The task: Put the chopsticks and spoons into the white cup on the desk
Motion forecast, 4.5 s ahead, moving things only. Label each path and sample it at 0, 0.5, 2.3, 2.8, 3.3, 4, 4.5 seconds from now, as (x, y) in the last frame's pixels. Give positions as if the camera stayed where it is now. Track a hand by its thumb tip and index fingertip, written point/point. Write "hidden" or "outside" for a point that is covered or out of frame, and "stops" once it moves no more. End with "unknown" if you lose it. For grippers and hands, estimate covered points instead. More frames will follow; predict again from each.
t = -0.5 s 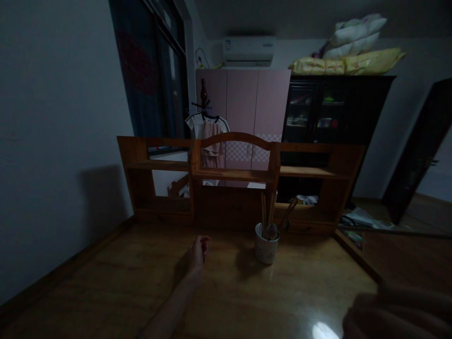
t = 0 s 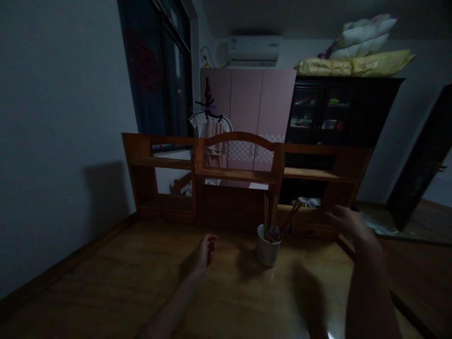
white cup: (268, 246) (268, 246) (270, 243) (269, 243) (269, 244) (257, 254) (256, 253)
bunch of chopsticks and spoons: (272, 222) (272, 222) (272, 220) (273, 221) (272, 222) (257, 230) (256, 230)
left hand: (211, 236)/(216, 239) (230, 244)/(232, 250) (247, 254)/(247, 265) (253, 261)/(256, 258) (244, 248)/(244, 241) (254, 264)/(250, 239) (255, 265)/(250, 239)
right hand: (313, 219)/(315, 221) (305, 263)/(293, 239) (271, 255)/(276, 234) (266, 250)/(276, 230) (267, 257)/(273, 236) (257, 273)/(263, 245) (258, 271)/(263, 242)

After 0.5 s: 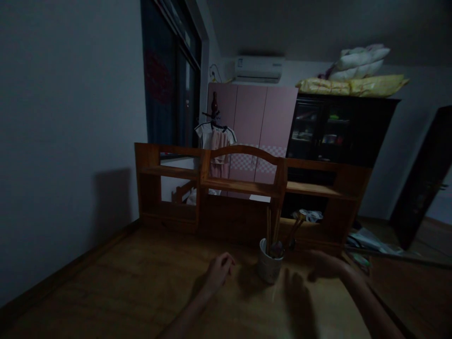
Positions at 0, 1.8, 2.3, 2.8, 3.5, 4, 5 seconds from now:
white cup: (270, 262) (272, 259) (271, 259) (271, 260) (259, 270) stops
bunch of chopsticks and spoons: (275, 236) (274, 235) (275, 236) (275, 237) (260, 244) (259, 245) (244, 252)
left hand: (232, 258)/(234, 264) (249, 269)/(249, 281) (256, 278)/(258, 274) (247, 263)/(247, 256) (257, 280)/(253, 254) (258, 282)/(253, 254) (257, 279)/(262, 264)
right hand: (307, 282)/(295, 256) (274, 272)/(279, 250) (268, 266)/(278, 246) (270, 273)/(275, 252) (260, 291)/(266, 261) (261, 288)/(266, 258) (263, 286)/(268, 254)

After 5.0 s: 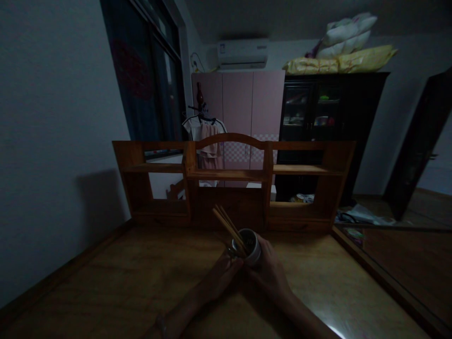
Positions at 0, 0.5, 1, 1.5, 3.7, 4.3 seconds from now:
bunch of chopsticks and spoons: (233, 236) (227, 237) (219, 245) (215, 243) hidden (215, 246)

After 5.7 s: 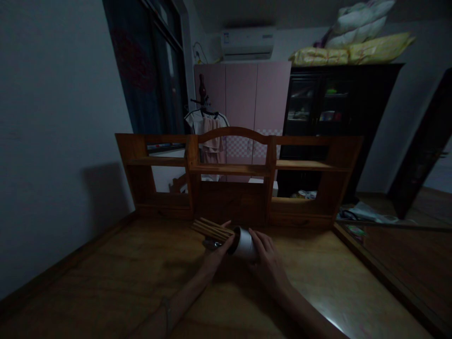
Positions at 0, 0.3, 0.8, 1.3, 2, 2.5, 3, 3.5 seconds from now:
left hand: (233, 236)/(229, 222) (233, 236)/(229, 222) (232, 235)/(229, 223) (233, 236)/(231, 224) (234, 237)/(233, 228) (235, 238)/(233, 230) (233, 238)/(229, 232) (225, 230)/(221, 225)

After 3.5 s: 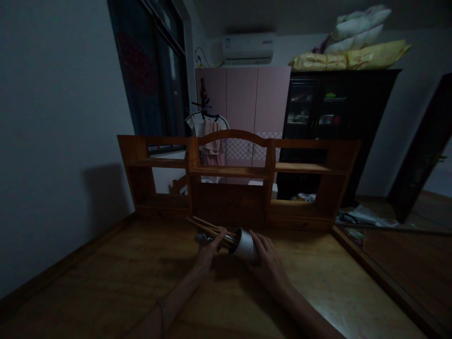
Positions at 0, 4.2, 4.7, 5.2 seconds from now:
white cup: (244, 246) (250, 245) (204, 234) (171, 226)
bunch of chopsticks and spoons: (211, 234) (110, 284) stops
left hand: (224, 232)/(221, 227) (208, 227)/(201, 213) unknown
right hand: (251, 260)/(251, 231) (252, 262)/(258, 234) (250, 264)/(257, 232) (257, 249)/(265, 271)

